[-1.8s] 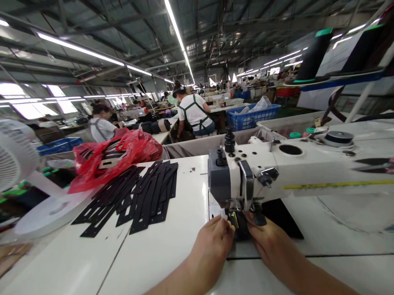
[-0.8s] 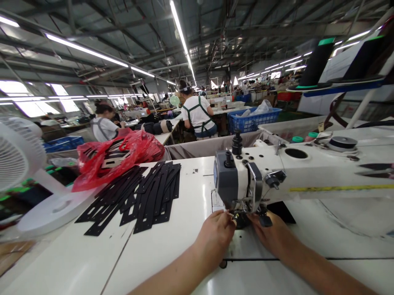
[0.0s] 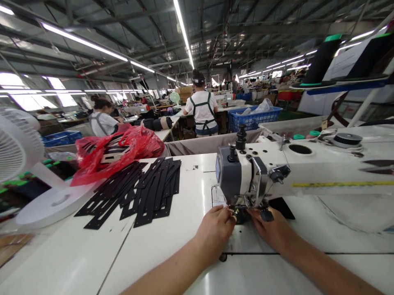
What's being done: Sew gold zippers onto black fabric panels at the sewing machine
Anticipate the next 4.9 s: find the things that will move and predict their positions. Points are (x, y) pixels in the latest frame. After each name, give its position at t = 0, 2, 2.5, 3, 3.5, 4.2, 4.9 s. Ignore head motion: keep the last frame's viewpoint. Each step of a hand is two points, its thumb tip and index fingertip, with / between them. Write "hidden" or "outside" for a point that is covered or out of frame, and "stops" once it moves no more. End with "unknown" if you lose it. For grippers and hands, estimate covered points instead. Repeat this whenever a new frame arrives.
black fabric panel with gold zipper: (275, 205) (300, 247) (287, 244) (279, 261) (280, 262) (279, 255) (277, 255)
left hand: (235, 221)/(236, 223) (247, 276)/(263, 259) outside/(285, 265) (231, 215)/(233, 216) (234, 218)/(236, 220) (234, 224)/(237, 222) (238, 223)/(239, 222)

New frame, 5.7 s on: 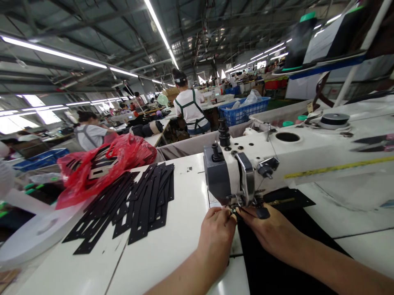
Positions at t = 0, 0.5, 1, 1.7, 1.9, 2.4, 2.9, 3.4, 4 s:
black fabric panel with gold zipper: (277, 250) (277, 251) (273, 250) (277, 247) (279, 246) (279, 245) (275, 249) (277, 245) (282, 242)
right hand: (249, 217)/(232, 211) (249, 216)/(231, 210) (249, 216)/(232, 210) (253, 209)/(246, 213) (262, 195)/(262, 207) (262, 192)/(260, 201) (263, 192)/(265, 205) (263, 192)/(262, 203) (249, 217)/(237, 213)

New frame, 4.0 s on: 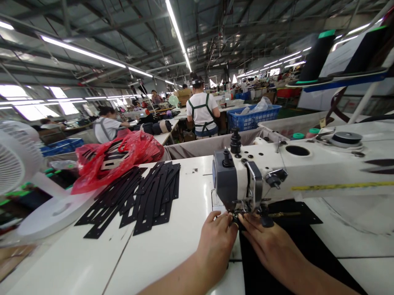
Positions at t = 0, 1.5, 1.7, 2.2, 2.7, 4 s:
black fabric panel with gold zipper: (283, 254) (280, 258) (277, 257) (276, 254) (266, 287) (282, 275)
left hand: (235, 225)/(238, 227) (234, 223)/(236, 226) (233, 221)/(235, 225) (232, 221)/(235, 224) (241, 269)/(247, 253) (234, 249)/(238, 255)
right hand: (251, 225)/(240, 219) (252, 222)/(238, 220) (251, 220)/(237, 218) (262, 231)/(258, 215) (306, 290)/(277, 268) (282, 207)/(273, 203)

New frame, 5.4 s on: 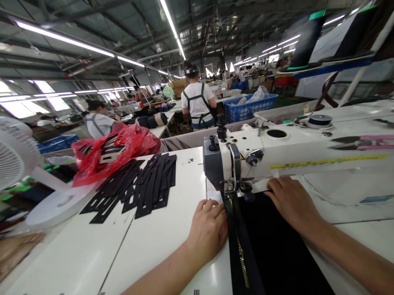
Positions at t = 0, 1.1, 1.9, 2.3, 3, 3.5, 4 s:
black fabric panel with gold zipper: (268, 244) (264, 248) (264, 234) (265, 237) (264, 234) (265, 232) (262, 225)
left hand: (226, 220)/(230, 220) (230, 219)/(233, 216) (229, 227)/(236, 216) (226, 221)/(235, 215) (227, 222)/(233, 216) (229, 233)/(233, 226) (230, 227)/(233, 222)
right hand: (265, 191)/(264, 194) (242, 217)/(233, 204) (248, 225)/(238, 222) (238, 224)/(235, 220) (242, 222)/(238, 222) (244, 241)/(234, 219) (245, 237)/(234, 216)

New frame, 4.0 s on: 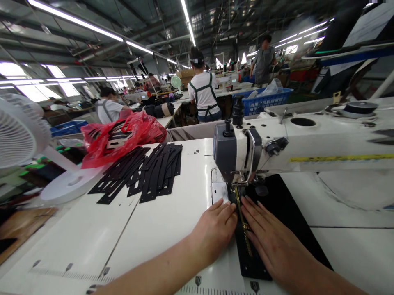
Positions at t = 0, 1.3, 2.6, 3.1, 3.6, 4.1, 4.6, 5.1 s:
black fabric panel with gold zipper: (271, 221) (269, 195) (262, 201) (258, 199) (269, 199) (269, 193) (269, 190) (269, 188)
left hand: (236, 219)/(239, 215) (233, 202)/(235, 201) (236, 213)/(242, 205) (231, 203)/(230, 196) (236, 215)/(238, 215) (235, 205)/(236, 205) (234, 207)/(237, 205) (233, 199)/(234, 200)
right hand: (252, 231)/(240, 209) (243, 193)/(236, 191) unknown

